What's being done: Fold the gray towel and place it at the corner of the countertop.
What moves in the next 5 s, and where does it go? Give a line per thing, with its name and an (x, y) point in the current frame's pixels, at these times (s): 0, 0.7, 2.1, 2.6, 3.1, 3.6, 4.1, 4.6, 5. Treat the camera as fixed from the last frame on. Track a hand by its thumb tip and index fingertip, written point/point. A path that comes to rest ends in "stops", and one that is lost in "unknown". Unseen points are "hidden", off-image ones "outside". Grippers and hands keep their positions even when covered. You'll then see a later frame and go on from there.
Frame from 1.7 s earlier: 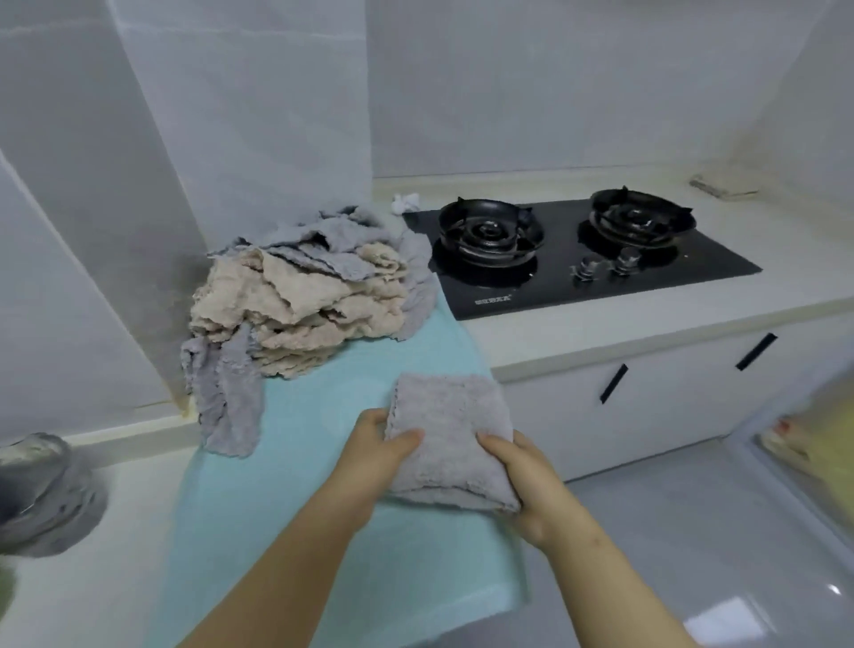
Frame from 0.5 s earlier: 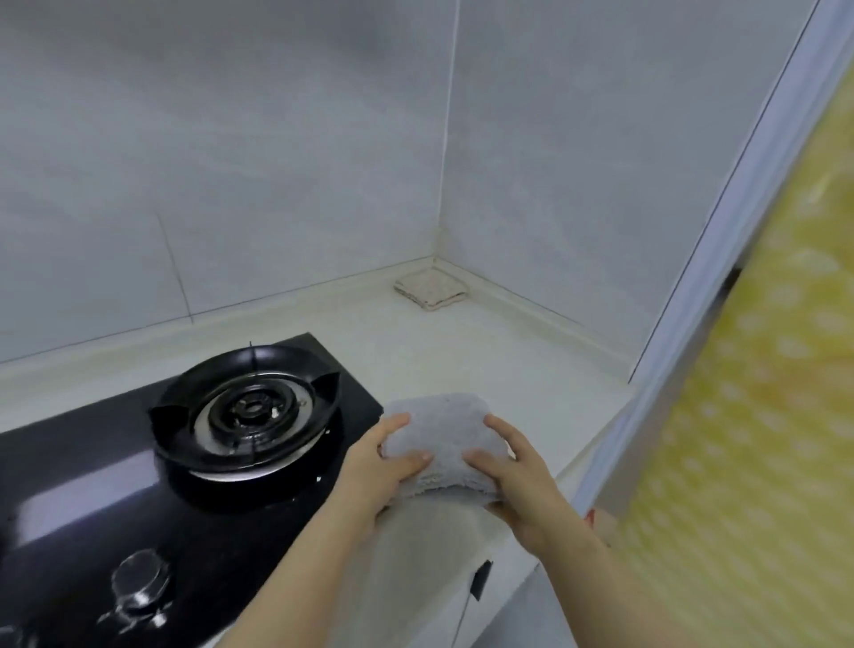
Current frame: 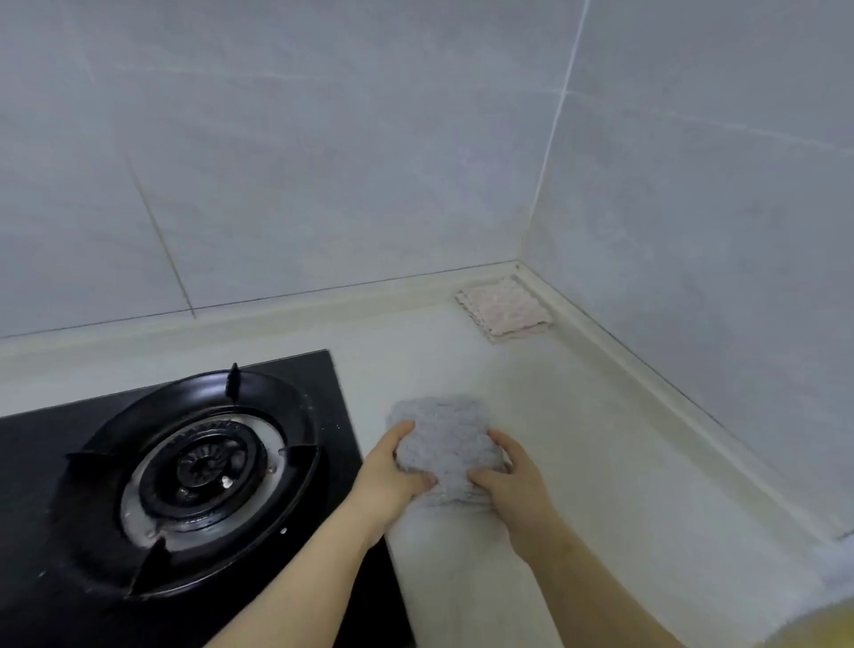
gray towel: (446, 448) (413, 330) (394, 327) (394, 327) hidden hidden hidden hidden hidden
left hand: (437, 479)/(419, 422) (428, 351)/(404, 311) (399, 430)/(399, 422) outside unknown
right hand: (470, 473)/(483, 431) (446, 345)/(445, 315) (428, 419)/(426, 417) outside unknown

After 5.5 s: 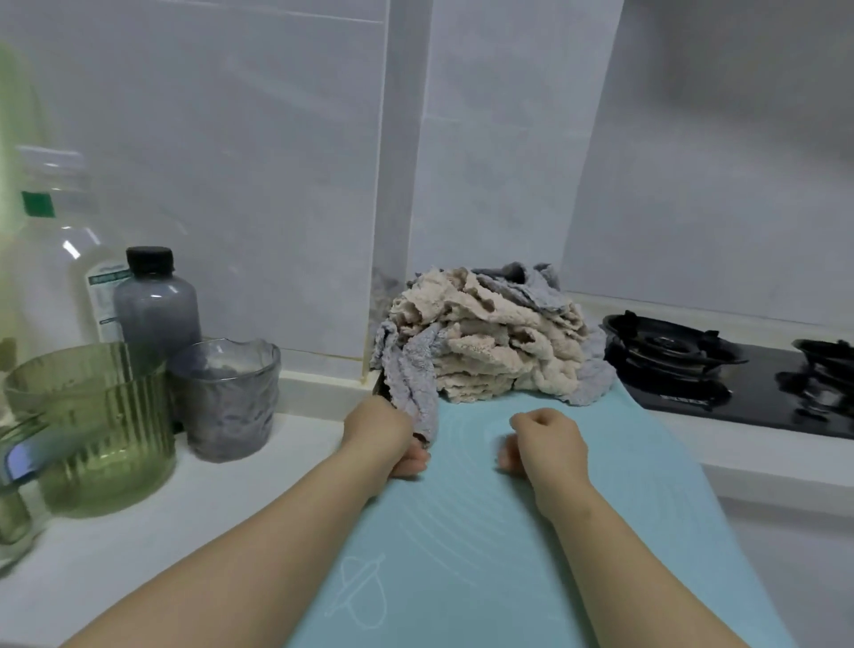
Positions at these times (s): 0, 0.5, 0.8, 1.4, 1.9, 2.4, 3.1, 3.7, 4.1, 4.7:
gray towel: (411, 374) (443, 358) (498, 377) (509, 365) (454, 532) (456, 536) (447, 553) (461, 544) (468, 510) (481, 521)
left hand: (395, 421)/(412, 422) (456, 387)/(439, 392) (469, 411)/(468, 369) (412, 368)/(419, 335) (439, 423)/(415, 402) (455, 443)/(439, 393) (434, 461)/(437, 411) (456, 454)/(465, 438) (400, 363)/(382, 329) (428, 422)/(423, 349)
right hand: (519, 423)/(510, 428) (474, 416)/(482, 347) (495, 386)/(495, 367) (605, 332)/(529, 338) (468, 457)/(452, 421) (506, 442)/(527, 422) (458, 482)/(470, 420) (542, 413)/(538, 417) (605, 394)/(597, 390) (576, 404)/(592, 367)

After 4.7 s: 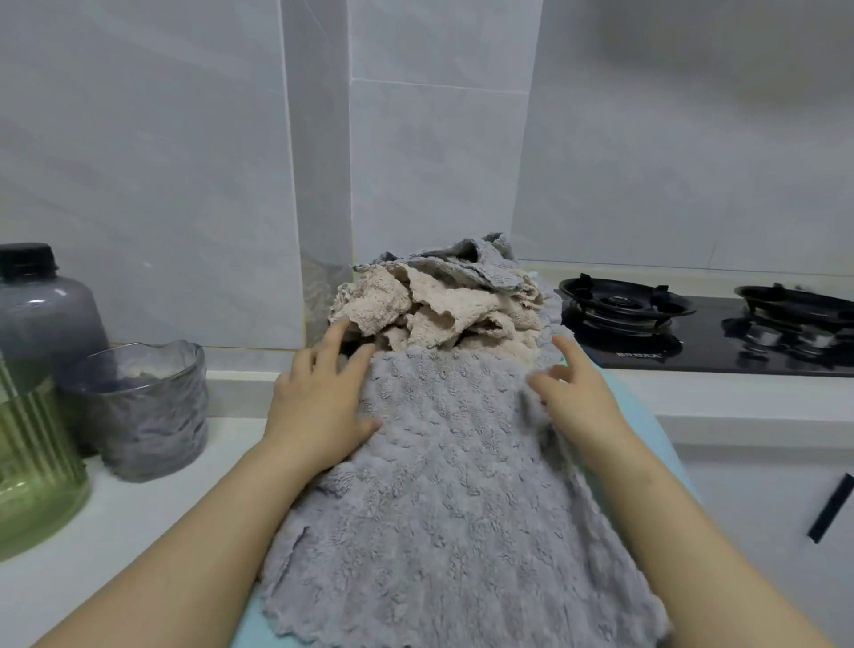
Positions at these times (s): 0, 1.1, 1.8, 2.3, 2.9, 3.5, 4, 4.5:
gray towel: (447, 501) (452, 507) (443, 534) (463, 607) (473, 583) (459, 496) (455, 498) (458, 479)
left hand: (382, 408)/(371, 332) (292, 579)/(317, 548) (228, 623)/(252, 637) outside (275, 495)/(288, 494) (340, 407)/(346, 414) (352, 418)/(347, 417) (335, 392)/(340, 390)
right hand: (532, 372)/(546, 332) (593, 611)/(572, 596) outside/(633, 575) outside (695, 527)/(699, 563) (598, 431)/(592, 448) (586, 433)/(577, 424) (596, 406)/(592, 404)

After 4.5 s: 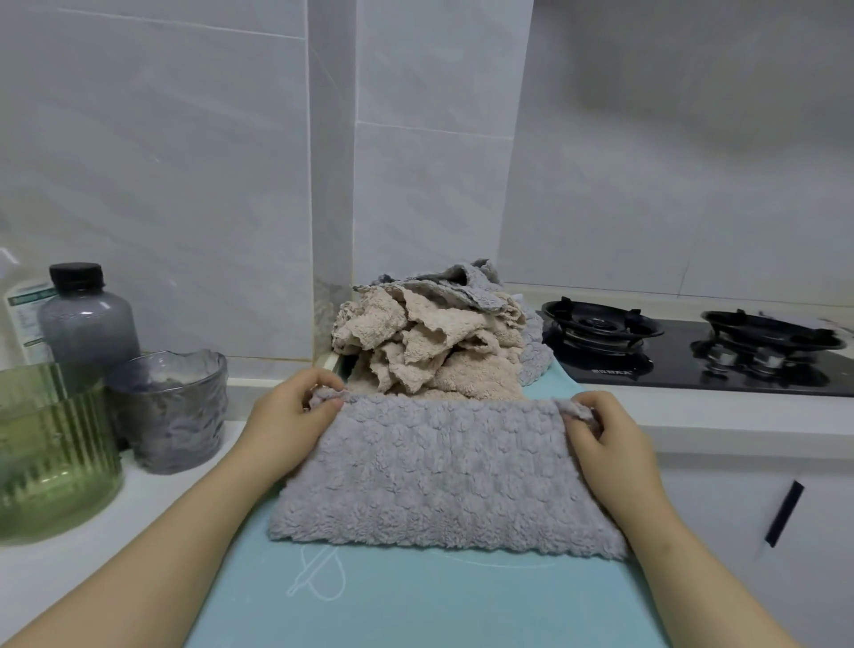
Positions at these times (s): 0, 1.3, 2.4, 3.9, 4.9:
gray towel: (447, 474) (467, 480) (379, 474) (377, 480) (375, 469)
left hand: (340, 397)/(345, 395) (401, 508)/(416, 453) (350, 441)/(346, 406) (357, 450)/(353, 426) (356, 456)/(344, 434)
right hand: (567, 412)/(563, 409) (572, 458)/(596, 456) (413, 386)/(406, 406) (390, 453)/(414, 430) (398, 451)/(409, 406)

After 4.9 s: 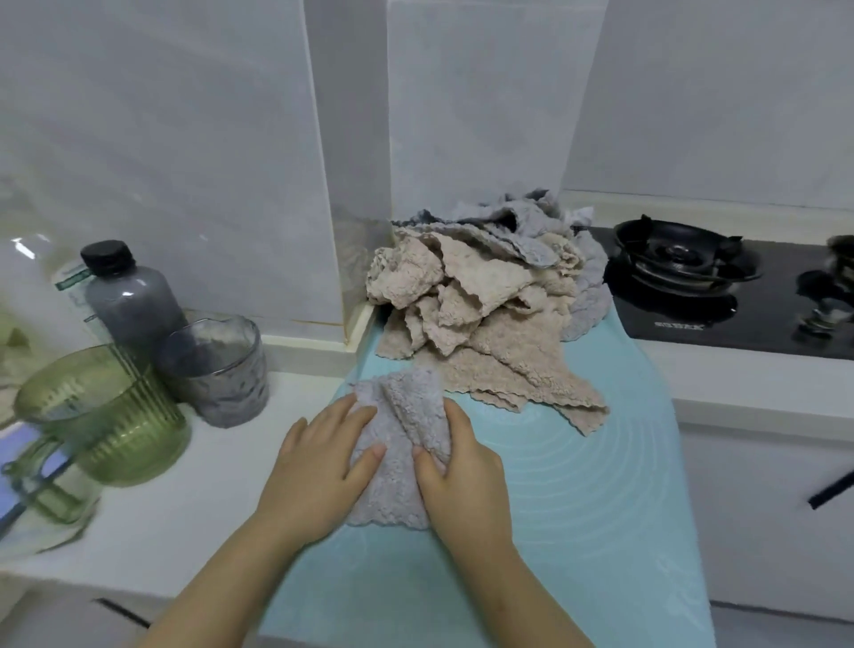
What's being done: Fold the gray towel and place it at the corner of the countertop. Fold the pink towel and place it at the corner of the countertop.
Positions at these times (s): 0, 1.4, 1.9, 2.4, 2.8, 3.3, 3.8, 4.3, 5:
gray towel: (398, 448) outside outside outside outside outside stops
left hand: (377, 445)/(374, 398) outside outside outside outside outside outside outside outside
right hand: (418, 439)/(435, 385) outside outside outside outside outside outside outside outside

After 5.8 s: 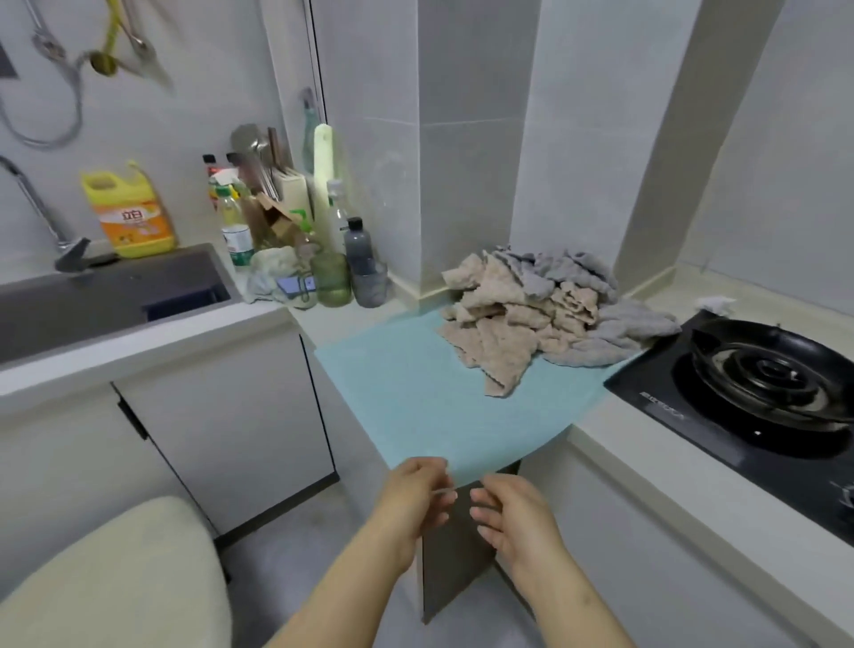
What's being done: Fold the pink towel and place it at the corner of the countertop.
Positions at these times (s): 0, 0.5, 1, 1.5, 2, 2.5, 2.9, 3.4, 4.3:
pink towel: (496, 287) (496, 287) (495, 288) (475, 243) (438, 306) (429, 334) (431, 317) (442, 239) (412, 347)
left hand: (443, 464)/(450, 465) (419, 364)/(424, 360) (482, 312)/(479, 283) (467, 192)/(473, 190) (422, 284)/(422, 284) (399, 326)/(388, 328) (406, 279)/(417, 280) (405, 207)/(407, 202) (367, 348)/(385, 341)
right hand: (487, 481)/(479, 482) (462, 369)/(456, 364) (484, 341)/(481, 332) (454, 333)/(450, 328) (449, 311)/(441, 313) (441, 345)/(434, 348) (449, 318)/(470, 330) (486, 235)/(471, 220) (412, 387)/(420, 386)

